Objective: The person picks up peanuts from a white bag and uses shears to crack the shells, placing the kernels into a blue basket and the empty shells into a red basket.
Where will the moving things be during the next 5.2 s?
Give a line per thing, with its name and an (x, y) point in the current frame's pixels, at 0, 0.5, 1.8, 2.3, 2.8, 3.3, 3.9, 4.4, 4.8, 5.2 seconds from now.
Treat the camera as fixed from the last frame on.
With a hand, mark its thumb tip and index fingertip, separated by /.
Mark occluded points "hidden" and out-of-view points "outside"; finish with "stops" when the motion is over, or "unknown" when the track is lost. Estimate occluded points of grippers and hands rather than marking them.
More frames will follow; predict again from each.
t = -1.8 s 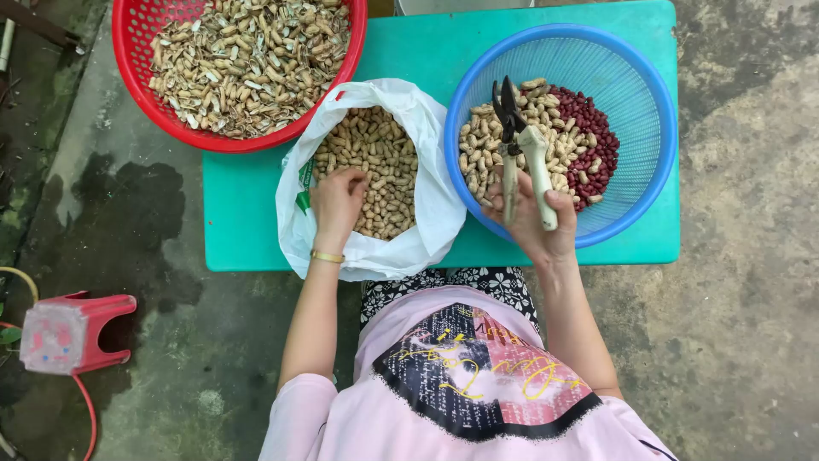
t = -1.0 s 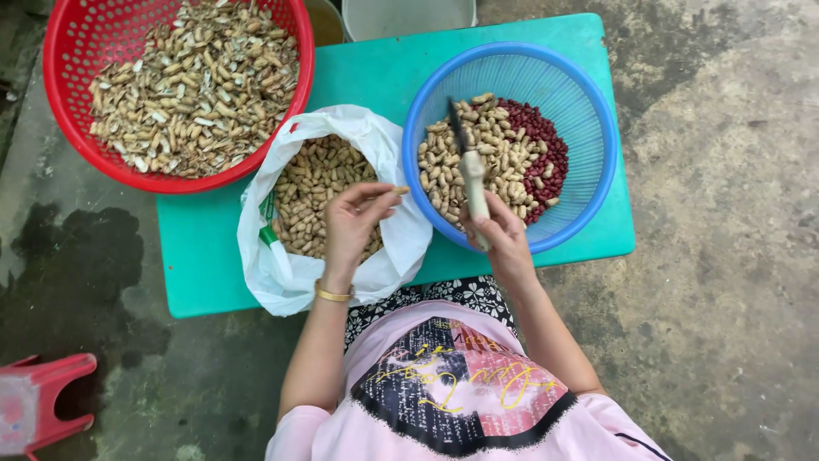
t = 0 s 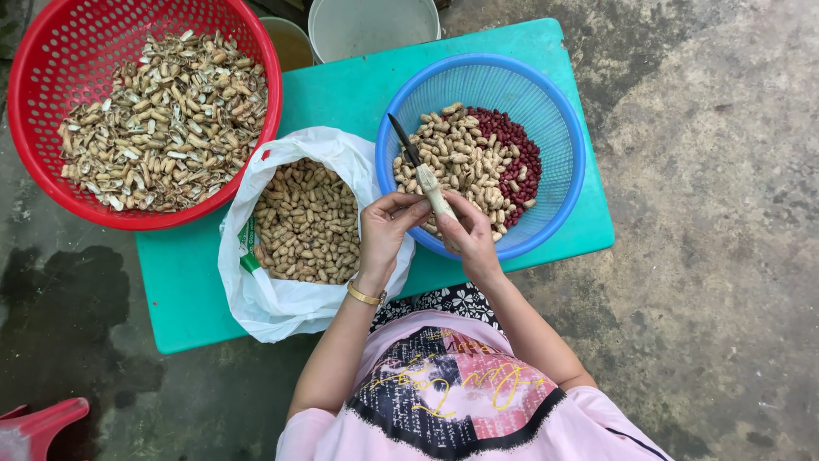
pruning shears with cream handles: (424, 174) (447, 157) (445, 165) (421, 176) (423, 177) (428, 177) (421, 176) (426, 176) (467, 154) (456, 158)
peanut in shell: hidden hidden (358, 212) (421, 210) (430, 211) (432, 212) (432, 210) (434, 208) hidden hidden
left hand: (423, 206)/(423, 197) (390, 200)/(386, 185) (351, 201)/(356, 198) (410, 214)/(411, 201) (425, 213)/(426, 207) (425, 215)/(425, 207) (426, 214)/(427, 206) (430, 210)/(433, 203) (346, 212)/(344, 204) (334, 230)/(332, 218)
right hand: (443, 218)/(439, 195) (455, 201)/(468, 170) (476, 203)/(430, 192) (440, 223)/(429, 191) (444, 218)/(437, 196) (445, 218)/(440, 195) (442, 217)/(438, 194) (446, 217)/(441, 195) (462, 204)/(485, 169) (461, 209)/(472, 178)

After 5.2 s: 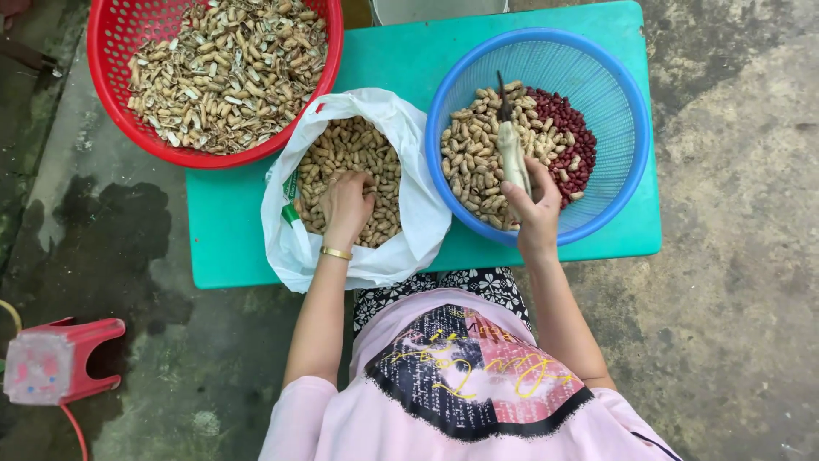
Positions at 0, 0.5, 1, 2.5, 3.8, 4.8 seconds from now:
pruning shears with cream handles: (508, 134) (480, 147) (475, 146) (489, 142) (470, 146) (511, 136)
peanut in shell: hidden (446, 180) (474, 185) hidden hidden hidden
peanut in shell: hidden hidden hidden (374, 188) (473, 183) hidden
left hand: (371, 194)/(371, 182) (439, 190)/(446, 175) (468, 190)/(470, 183) (375, 194)/(376, 181) (465, 186)/(467, 178) (376, 199)/(379, 189)
right hand: (505, 187)/(520, 158) (499, 196)/(473, 169) (489, 191)/(486, 166) (491, 191)/(503, 156) (487, 194)/(479, 172) (525, 181)/(508, 161)

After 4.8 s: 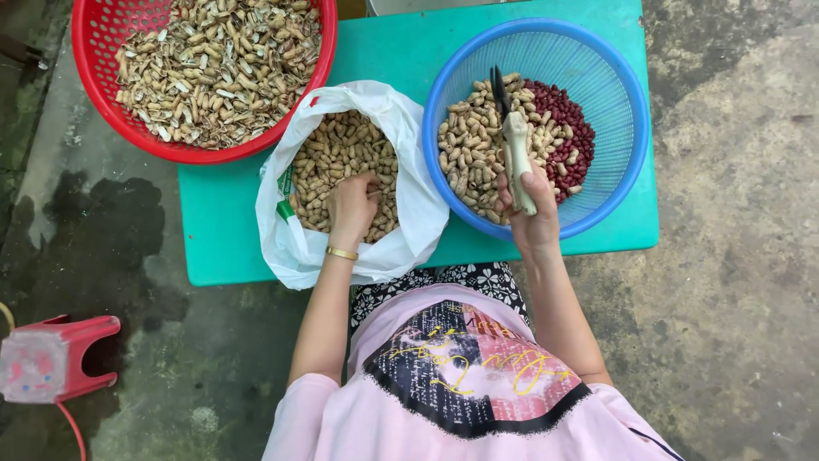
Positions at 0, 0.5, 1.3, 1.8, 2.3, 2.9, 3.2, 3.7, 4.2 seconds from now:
pruning shears with cream handles: (513, 129) (451, 153) (477, 145) (475, 145) (474, 143) (512, 129) (500, 136) (447, 154) (488, 147)
peanut in shell: hidden (440, 170) (467, 172) (472, 179) (473, 177) hidden hidden hidden hidden
peanut in shell: hidden hidden hidden hidden hidden hidden (384, 169) (449, 179) (454, 180)
left hand: (376, 194)/(378, 184) (433, 179)/(434, 166) (457, 174)/(460, 168) (465, 179)/(466, 175) (463, 177)/(469, 169) (361, 181)/(371, 168) (382, 176)/(377, 168) (441, 181)/(444, 174) (446, 175)/(455, 152)
right hand: (527, 175)/(509, 154) (471, 207)/(459, 169) (494, 196)/(484, 165) (489, 193)/(484, 163) (493, 189)/(485, 164) (526, 177)/(504, 157) (514, 184)/(495, 162) (469, 201)/(460, 172) (514, 200)/(486, 170)

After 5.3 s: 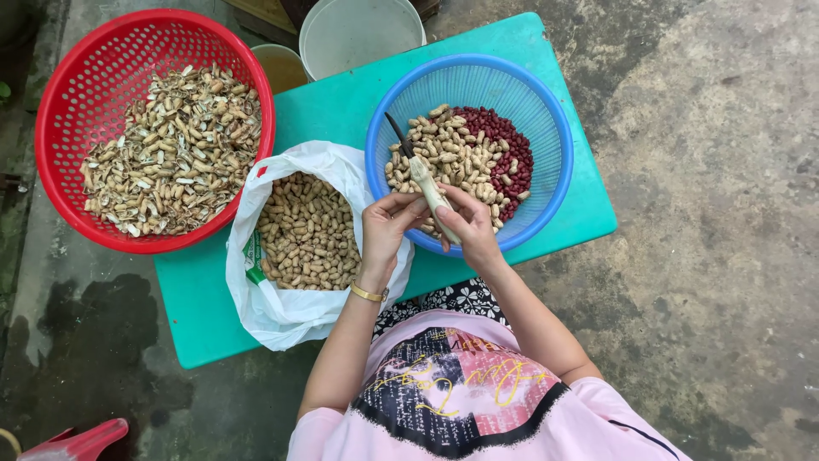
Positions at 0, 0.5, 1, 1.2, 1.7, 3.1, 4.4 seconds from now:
pruning shears with cream handles: (418, 170) (470, 140) (443, 153) (440, 154) (403, 185) (413, 176) (443, 170)
peanut in shell: hidden hidden hidden (356, 240) (387, 205) (423, 208) hidden
left hand: (421, 202)/(423, 195) (343, 211)/(340, 203) (353, 236)/(350, 227) (358, 248)/(357, 238) (379, 215)/(384, 202) (415, 207)/(420, 205) (351, 246)/(347, 238)
right hand: (441, 210)/(434, 187) (472, 188)/(485, 156) (457, 195)/(457, 169) (453, 196)/(454, 171) (432, 228)/(419, 195) (437, 217)/(430, 190) (469, 211)/(437, 193)

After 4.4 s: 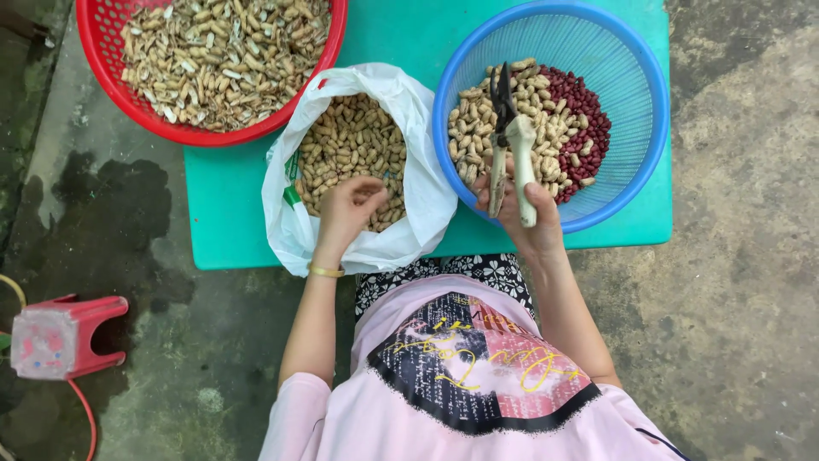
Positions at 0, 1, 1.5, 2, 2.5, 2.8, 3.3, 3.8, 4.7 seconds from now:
pruning shears with cream handles: (512, 136) (514, 147) (521, 139) (529, 139) (516, 134) (502, 137) (494, 131) (488, 130) (503, 131)
peanut in shell: hidden (451, 211) (462, 196) (473, 181) (485, 164) (488, 162) (487, 158) (487, 161) hidden
left hand: (385, 195)/(382, 186) (439, 161)/(444, 149) (460, 248)/(478, 237) (473, 242)/(469, 237) (470, 166)/(476, 155) (476, 162)/(479, 160) (476, 157)/(481, 157) (481, 159)/(486, 158) (360, 146)/(357, 140)
right hand: (532, 188)/(494, 160) (515, 203)/(503, 162) (525, 196)/(512, 156) (532, 194)/(517, 157) (520, 184)/(506, 155) (503, 192)/(511, 156) (502, 181)/(502, 152) (500, 179)/(500, 150) (523, 181)/(492, 155)

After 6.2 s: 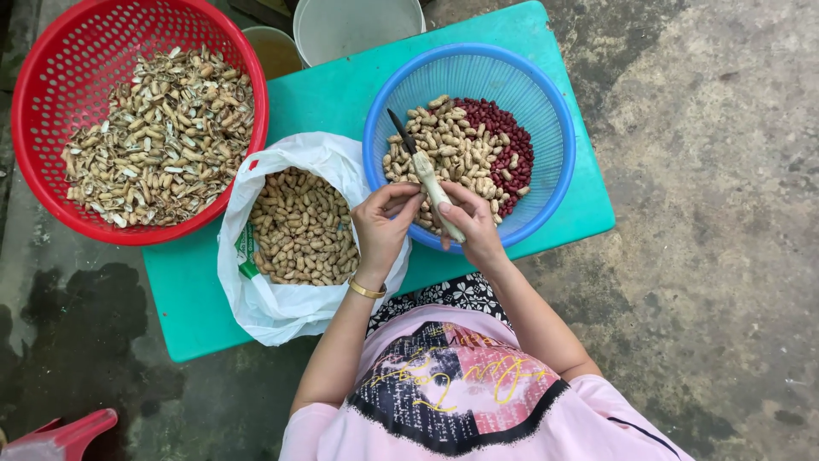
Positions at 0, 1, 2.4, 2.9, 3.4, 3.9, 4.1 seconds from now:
pruning shears with cream handles: (421, 164) (427, 158) (418, 166) (471, 134) (442, 155) (404, 177) (410, 171)
peanut in shell: hidden hidden hidden hidden (328, 179) (406, 193) (414, 196)
left hand: (418, 197)/(417, 188) (420, 197)/(417, 188) (425, 193)/(422, 186) (298, 192)/(295, 184) (330, 184)/(327, 168) (402, 197)/(409, 194) (409, 199)/(413, 194)
right hand: (443, 205)/(434, 187) (449, 199)/(437, 178) (441, 205)/(438, 182) (493, 177)/(466, 160) (464, 201)/(440, 172) (429, 219)/(420, 189) (432, 214)/(424, 188)

